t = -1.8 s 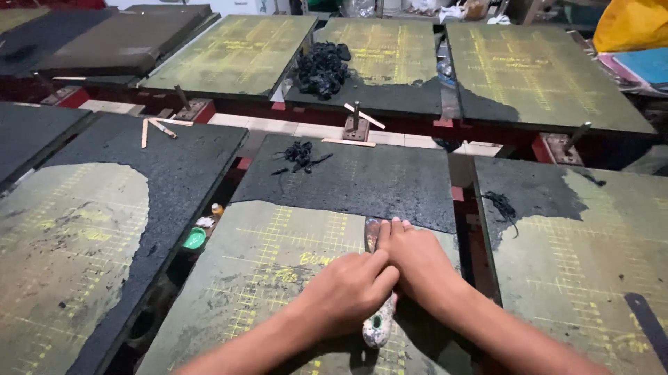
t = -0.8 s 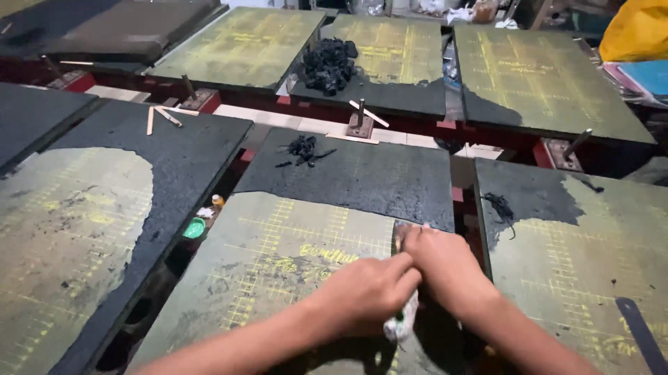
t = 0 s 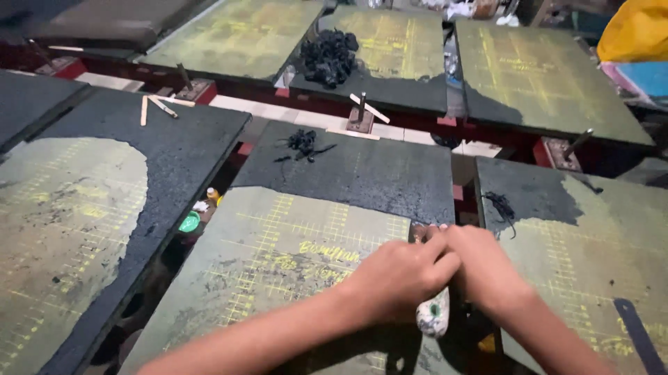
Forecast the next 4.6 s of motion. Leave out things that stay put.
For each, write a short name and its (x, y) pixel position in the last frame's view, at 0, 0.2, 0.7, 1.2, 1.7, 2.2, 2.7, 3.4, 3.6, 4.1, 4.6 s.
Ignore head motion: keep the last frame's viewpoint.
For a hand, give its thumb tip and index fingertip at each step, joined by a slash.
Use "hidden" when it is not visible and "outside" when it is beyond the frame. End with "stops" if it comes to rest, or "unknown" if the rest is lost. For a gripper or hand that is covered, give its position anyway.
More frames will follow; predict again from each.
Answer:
metal scraper with a white speckled handle: (430, 276) (426, 288) (418, 281) (418, 281) (414, 278) (319, 274) (296, 244) (280, 240) (276, 247) (279, 240) (281, 235)
left hand: (420, 279)/(438, 267) (417, 288)/(435, 275) (422, 277)/(429, 274) (430, 276)/(428, 278) (428, 285)/(427, 270) (325, 279)/(328, 273) (286, 252)/(281, 251) (283, 250)/(267, 241) (276, 251)/(261, 246) (278, 248)/(267, 242) (285, 255)/(271, 237)
right hand: (440, 252)/(429, 257) (438, 266)/(415, 255) (423, 249)/(415, 239) (425, 251)/(418, 247) (423, 252)/(426, 252) (336, 250)/(340, 253) (325, 229)/(321, 224) (293, 217)/(284, 208) (285, 225)/(278, 210) (288, 219)/(282, 208) (297, 217)/(290, 205)

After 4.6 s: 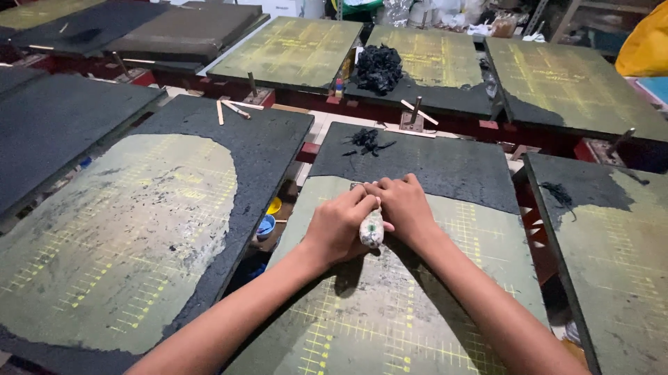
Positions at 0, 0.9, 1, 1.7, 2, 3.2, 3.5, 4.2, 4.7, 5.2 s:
metal scraper with a white speckled handle: (369, 214) (412, 200) (443, 216) (473, 243) (471, 217) (510, 252) (507, 247) (512, 249) (494, 256) (529, 264)
left hand: (386, 225)/(374, 209) (365, 213)/(364, 181) (364, 215)/(365, 195) (366, 217)/(356, 223) (368, 219)/(351, 231) (370, 223)/(352, 236) (373, 224)/(354, 236) (386, 227)/(363, 235) (483, 280)/(473, 225) (588, 287)/(566, 275)
right hand: (375, 201)/(368, 191) (405, 209)/(394, 187) (434, 213)/(427, 199) (478, 231)/(460, 217) (483, 227)/(460, 208) (516, 239)/(493, 217) (516, 235)/(498, 220) (513, 237)/(498, 217) (522, 232)/(492, 210) (513, 230)/(518, 232)

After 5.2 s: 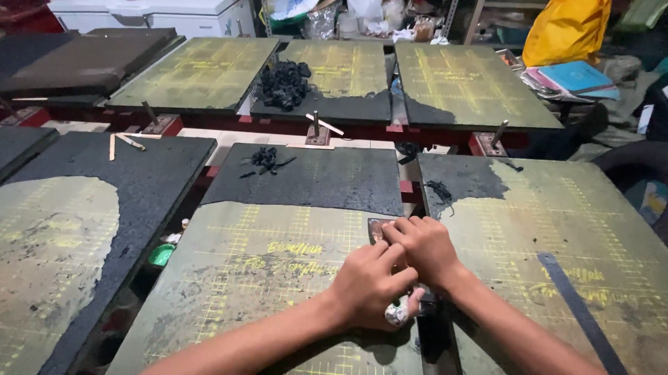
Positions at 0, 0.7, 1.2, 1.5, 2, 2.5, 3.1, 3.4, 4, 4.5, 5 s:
metal scraper with a white speckled handle: (390, 271) (414, 222) (395, 252) (398, 262) (397, 266) (395, 263) (394, 257) (387, 238) (382, 267) (389, 266) (398, 254)
left hand: (420, 291)/(405, 281) (455, 232)/(428, 240) (432, 267)/(407, 269) (435, 287)/(416, 284) (429, 288)/(410, 289) (433, 280)/(416, 274) (446, 318)/(414, 312) (429, 259)/(409, 258) (419, 338)/(392, 333) (430, 339)/(423, 324) (446, 317)/(429, 313)
right hand: (389, 236)/(393, 238) (397, 234)/(407, 226) (389, 234)/(400, 230) (392, 218)/(394, 224) (399, 226)/(394, 227) (393, 221)/(397, 230) (401, 228)/(393, 224) (383, 222)/(394, 221) (399, 247)/(383, 218) (383, 236)/(396, 238) (427, 239)/(394, 212)

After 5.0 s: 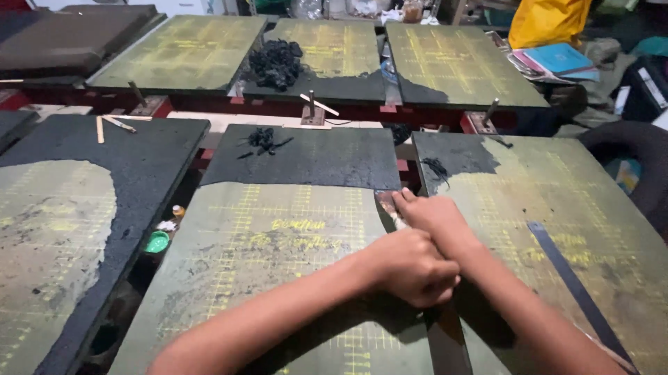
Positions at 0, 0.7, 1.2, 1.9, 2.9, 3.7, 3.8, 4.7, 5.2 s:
metal scraper with a white speckled handle: (402, 228) (390, 230) (381, 232) (376, 248) (358, 227) (324, 217) (322, 217) (290, 250) (280, 210)
left hand: (453, 281)/(436, 279) (449, 222)/(421, 238) (437, 281)/(409, 283) (415, 305)/(394, 300) (400, 270)/(376, 274) (360, 248)/(338, 258) (365, 250)/(341, 260) (323, 292)/(297, 304) (300, 226)/(281, 241)
right hand: (427, 215)/(394, 189) (405, 200)/(410, 208) (397, 224)/(388, 212) (385, 218)/(384, 212) (371, 204)/(367, 197) (334, 209)/(338, 206) (333, 211)/(337, 207) (304, 228)/(307, 216) (291, 207)/(300, 212)

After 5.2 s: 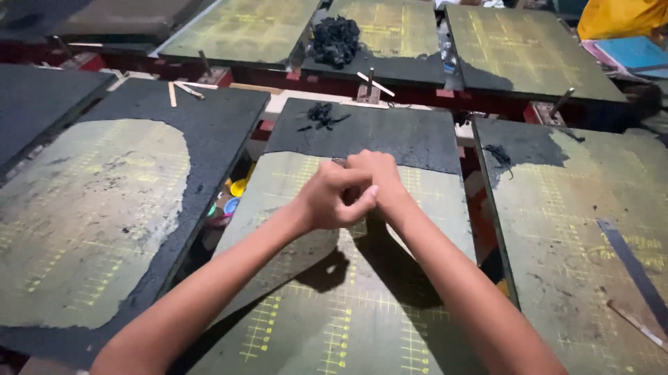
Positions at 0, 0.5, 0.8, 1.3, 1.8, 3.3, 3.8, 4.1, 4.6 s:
metal scraper with a white speckled handle: (345, 177) (306, 213) (299, 180) (293, 182) hidden hidden hidden hidden (314, 191)
left hand: (375, 190)/(354, 203) (340, 255)/(319, 257) (325, 197)/(312, 207) (307, 200)/(288, 212) (306, 193)/(286, 206) (312, 144)/(307, 163) (328, 183)/(315, 198) (322, 159)/(312, 175) (342, 198)/(327, 213)
right hand: (349, 178)/(356, 184) (308, 201)/(294, 181) (304, 174)/(297, 165) (299, 177)/(298, 164) (292, 195)/(299, 191) (308, 162)/(314, 168) (307, 183)/(315, 195) (314, 169)/(319, 179) (301, 183)/(315, 196)

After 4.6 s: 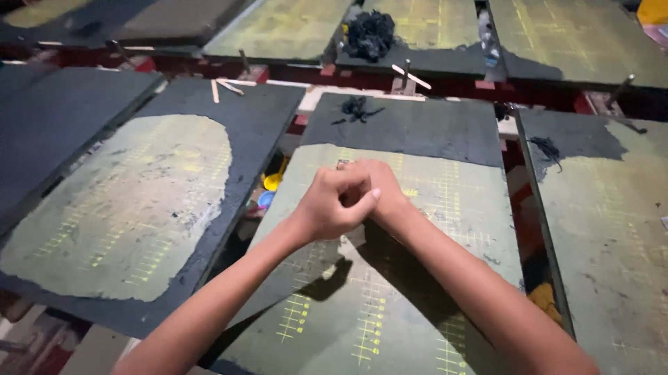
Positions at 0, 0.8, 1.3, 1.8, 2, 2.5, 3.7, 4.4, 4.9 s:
metal scraper with a white speckled handle: (348, 183) (358, 184) hidden hidden hidden hidden (417, 185) (421, 202) (423, 216)
left hand: (376, 190)/(361, 204) (394, 196)/(381, 207) (384, 144)/(374, 161) (398, 174)/(386, 188) (386, 150)/(375, 168) (433, 205)/(417, 214) (460, 210)/(439, 219) (459, 168)/(443, 180) (472, 246)/(448, 254)
right hand: (333, 177)/(347, 189) (349, 165)/(355, 173) (358, 161)/(365, 174) (364, 167)/(374, 176) (367, 166)/(376, 175) (383, 192)/(399, 202) (419, 188)/(414, 164) (422, 170)/(429, 176) (418, 184)/(423, 184)

